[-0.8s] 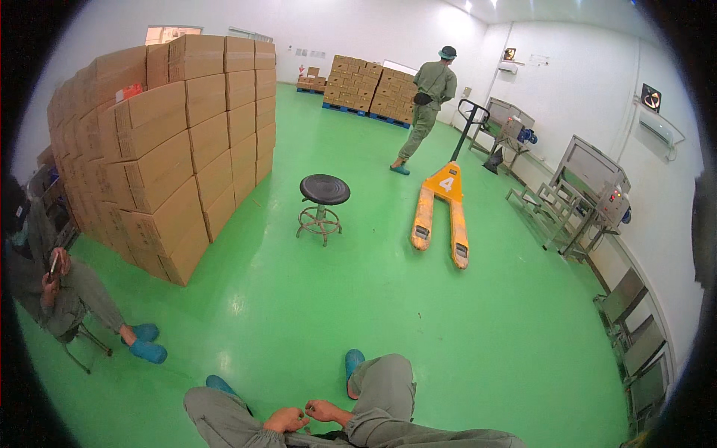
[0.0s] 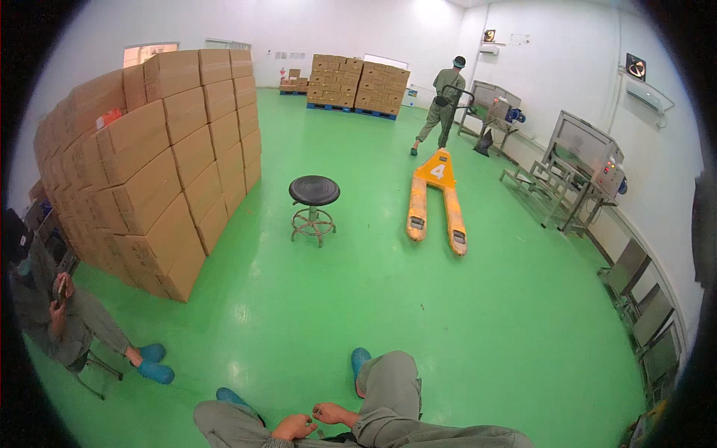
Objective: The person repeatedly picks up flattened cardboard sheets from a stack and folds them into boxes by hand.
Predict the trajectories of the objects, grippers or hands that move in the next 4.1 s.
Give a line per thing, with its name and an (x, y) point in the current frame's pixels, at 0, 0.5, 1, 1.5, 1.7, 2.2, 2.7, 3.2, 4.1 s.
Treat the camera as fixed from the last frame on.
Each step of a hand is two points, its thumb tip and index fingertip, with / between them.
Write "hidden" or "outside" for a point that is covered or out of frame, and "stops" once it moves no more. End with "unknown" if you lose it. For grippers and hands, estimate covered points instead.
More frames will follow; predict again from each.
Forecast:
left hand: (318, 427)/(310, 423) (317, 427)/(310, 423) (317, 428)/(309, 423) (318, 428)/(310, 424) (317, 427)/(310, 424) (320, 433)/(315, 428) (322, 439)/(320, 435) outside/(318, 439) (249, 411)/(223, 403)
right hand: (311, 415)/(313, 412) (312, 415)/(314, 411) (312, 414)/(313, 410) (313, 414)/(315, 409) (312, 413)/(314, 410) (314, 418)/(315, 414) (325, 444)/(323, 439) outside (376, 395)/(390, 387)

